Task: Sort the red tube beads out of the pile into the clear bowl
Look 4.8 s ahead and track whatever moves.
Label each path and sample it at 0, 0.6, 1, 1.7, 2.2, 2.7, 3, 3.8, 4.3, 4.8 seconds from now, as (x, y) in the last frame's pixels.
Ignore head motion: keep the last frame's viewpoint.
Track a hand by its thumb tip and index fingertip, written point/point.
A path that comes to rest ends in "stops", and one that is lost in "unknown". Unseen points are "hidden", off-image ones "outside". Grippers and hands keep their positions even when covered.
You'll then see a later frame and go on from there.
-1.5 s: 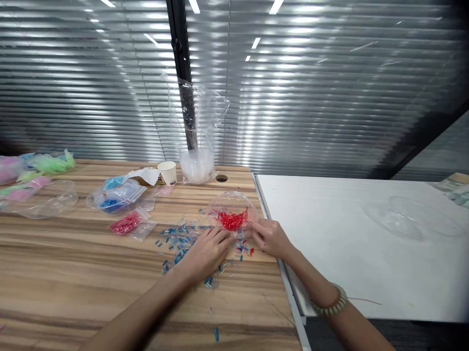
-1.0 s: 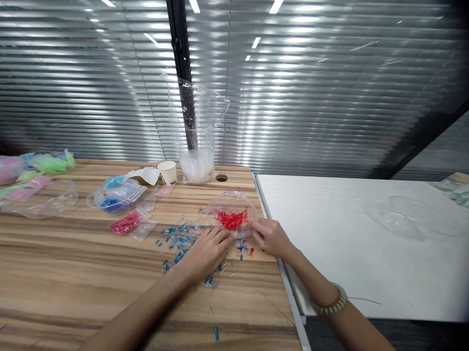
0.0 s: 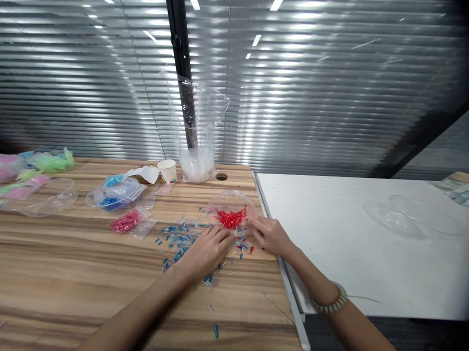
left hand: (230, 249)/(240, 240) (230, 249)/(239, 239) (230, 249)/(239, 239) (230, 251)/(237, 243) (230, 251)/(237, 243) (230, 250)/(237, 243) (229, 246)/(237, 240) (226, 236)/(232, 231) (229, 241)/(233, 239) (229, 241)/(234, 238)

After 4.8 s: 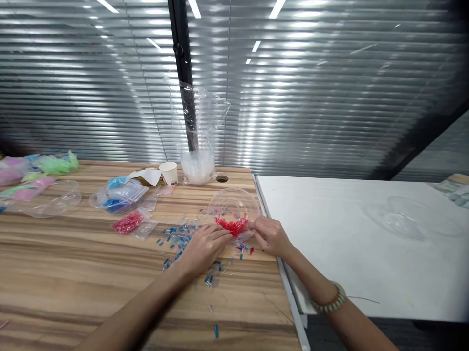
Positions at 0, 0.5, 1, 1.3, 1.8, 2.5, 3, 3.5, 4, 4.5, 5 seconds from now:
right hand: (257, 228)/(247, 231) (255, 229)/(247, 232) (256, 229)/(246, 231) (257, 226)/(248, 229) (256, 226)/(250, 231) (258, 227)/(251, 230) (257, 228)/(249, 229) (257, 227)/(249, 228) (261, 225)/(254, 229) (259, 225)/(249, 227) (268, 224)/(253, 222)

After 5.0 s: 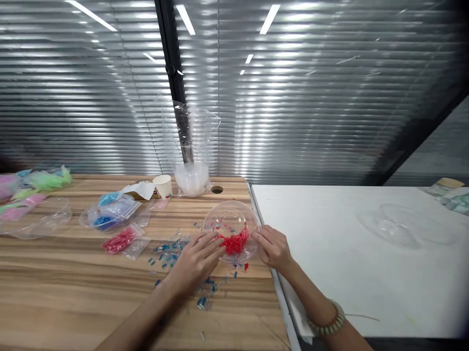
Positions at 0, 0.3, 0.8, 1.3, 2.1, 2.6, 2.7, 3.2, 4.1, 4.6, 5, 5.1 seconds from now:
clear plastic bowl with red beads: (231, 232) (229, 232) (228, 233) (229, 231) (227, 234) (229, 236) (228, 237) (229, 235) (226, 238) (224, 242) (233, 240) (234, 239)
left hand: (219, 255)/(226, 251) (221, 256)/(226, 254) (222, 258)/(226, 258) (221, 260)/(227, 260) (221, 261)/(229, 258) (224, 264)/(232, 258) (227, 269)/(234, 257) (221, 259)/(223, 242) (228, 266)/(229, 244) (229, 265)/(231, 240) (238, 282)/(236, 254) (238, 282)/(237, 254)
right hand: (262, 239)/(248, 238) (258, 239)/(245, 239) (255, 238)/(244, 239) (256, 239)/(245, 240) (254, 240)/(245, 243) (255, 240)/(244, 241) (256, 239)/(244, 240) (253, 241)/(244, 243) (250, 246)/(245, 251) (246, 253)/(239, 255) (259, 245)/(248, 244) (259, 245)/(248, 243)

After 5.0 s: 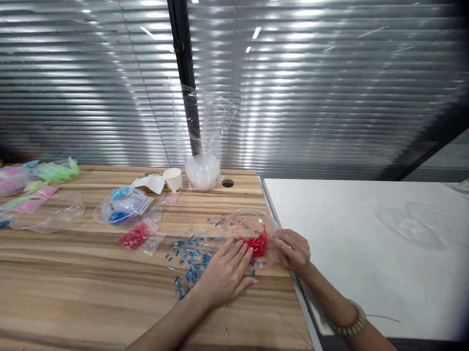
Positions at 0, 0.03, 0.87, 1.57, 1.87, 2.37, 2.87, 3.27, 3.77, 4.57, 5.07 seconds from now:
clear plastic bowl with red beads: (251, 238) (251, 238) (252, 235) (270, 207) (270, 208) (270, 209) (271, 208) (272, 206) (271, 209) (271, 208) (280, 224)
left hand: (258, 281)/(254, 252) (258, 281)/(254, 252) (253, 252)/(257, 256) (253, 256)/(256, 263) (246, 258)/(251, 265) (251, 265)/(257, 271) (253, 266)/(259, 274) (246, 260)/(256, 269) (243, 262)/(252, 267) (249, 252)/(255, 256) (250, 253)/(263, 254)
right hand: (279, 245)/(267, 243) (279, 244)/(268, 242) (284, 242)/(270, 240) (298, 223)/(286, 222) (295, 222)/(284, 221) (294, 223)/(284, 223) (294, 223)/(284, 222) (296, 222)/(286, 221) (295, 223)/(284, 222) (295, 223)/(285, 222) (310, 239)/(297, 236)

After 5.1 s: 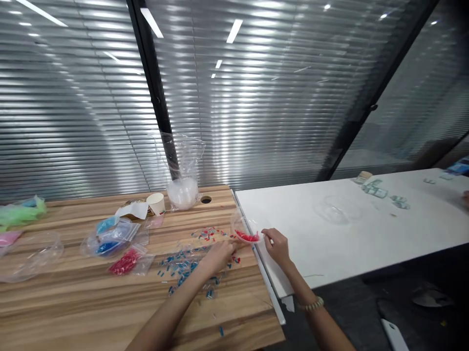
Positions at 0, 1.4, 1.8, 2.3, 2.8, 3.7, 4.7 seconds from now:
clear plastic bowl with red beads: (248, 227) (269, 255) (253, 246) (201, 233) (204, 239) (209, 252) (194, 238)
left hand: (229, 254)/(239, 253) (259, 248)/(261, 254) (242, 243)/(233, 222) (193, 234)/(196, 225) (192, 239)/(199, 231) (195, 243)/(203, 232) (181, 237)/(190, 231)
right hand: (268, 234)/(260, 234) (293, 291)/(291, 268) (275, 265)/(269, 258) (246, 252)/(241, 252) (241, 257)/(238, 259) (234, 234)/(227, 237) (234, 254)/(232, 256)

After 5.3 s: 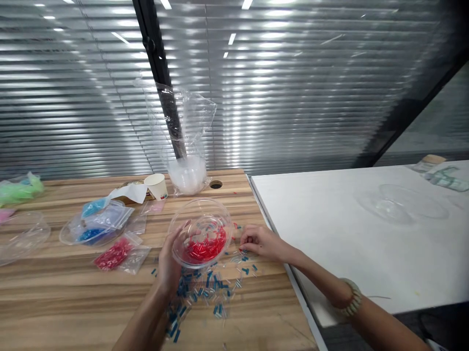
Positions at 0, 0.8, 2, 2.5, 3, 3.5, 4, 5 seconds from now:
clear plastic bowl with red beads: (201, 234) (201, 234) hidden (224, 250) (228, 254) (226, 251) (211, 236) (196, 227)
red tube bead: hidden hidden (245, 226) (256, 217) (251, 231) hidden hidden hidden
right hand: (242, 247)/(243, 251) (240, 246)/(241, 251) (246, 226)/(243, 228) (256, 220)/(255, 219) (250, 233)/(249, 233) (255, 226)/(248, 219) (234, 195)/(233, 196) (213, 206)/(208, 207)

